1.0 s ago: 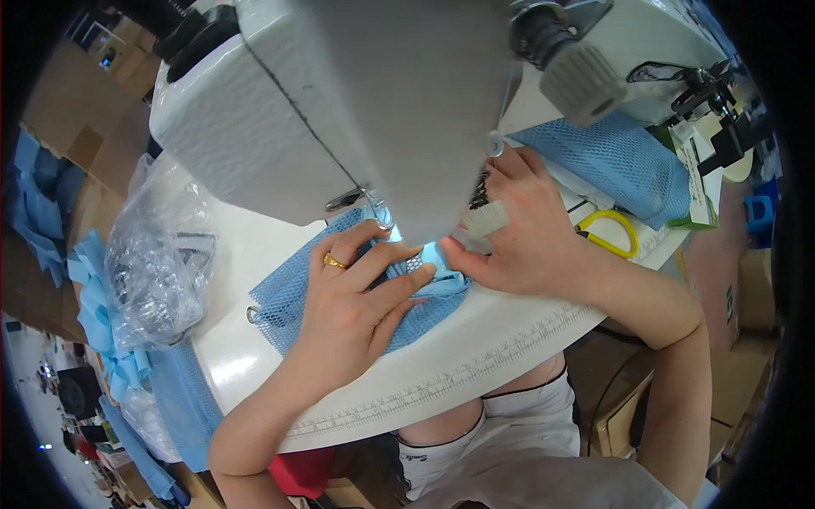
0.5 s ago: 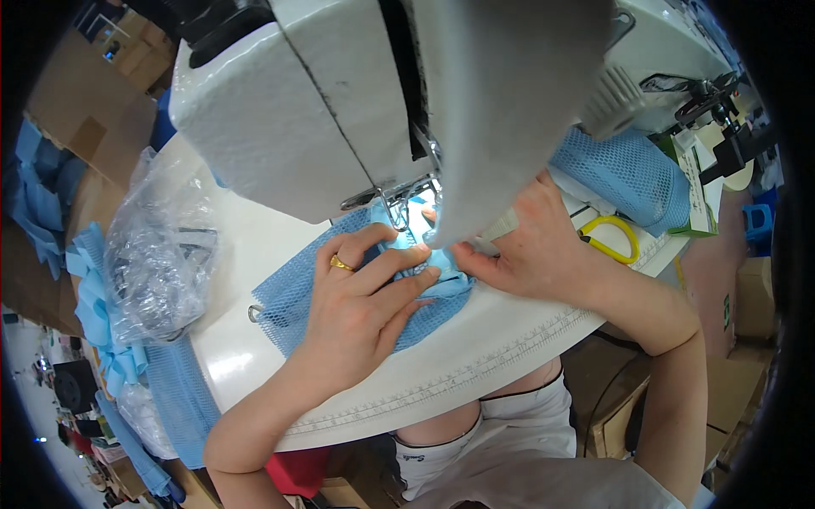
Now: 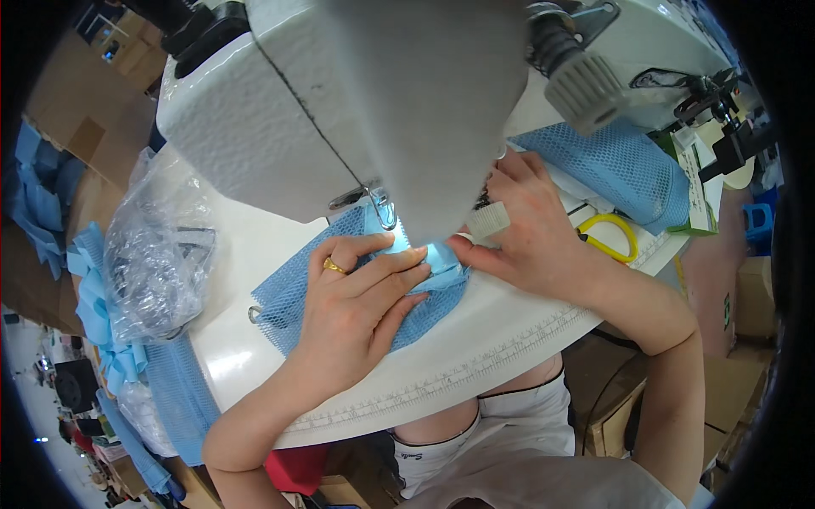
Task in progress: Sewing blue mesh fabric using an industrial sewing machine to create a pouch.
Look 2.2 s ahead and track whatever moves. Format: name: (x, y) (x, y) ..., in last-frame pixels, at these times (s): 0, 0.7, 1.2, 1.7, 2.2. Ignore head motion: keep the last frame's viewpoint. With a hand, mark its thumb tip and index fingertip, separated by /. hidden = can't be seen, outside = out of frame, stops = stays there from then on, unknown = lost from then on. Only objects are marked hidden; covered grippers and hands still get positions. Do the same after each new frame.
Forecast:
blue mesh pouch: (379, 277) (375, 276) (372, 274) (368, 271) (359, 267)
left hand: (408, 299)/(423, 270) (411, 296)/(417, 271) (406, 293)/(415, 267) (400, 293)/(411, 267) (396, 282)/(401, 262)
right hand: (455, 241)/(466, 229) (454, 237)/(461, 226) (455, 240)/(469, 212) (457, 240)/(465, 230) (460, 233)/(466, 226)

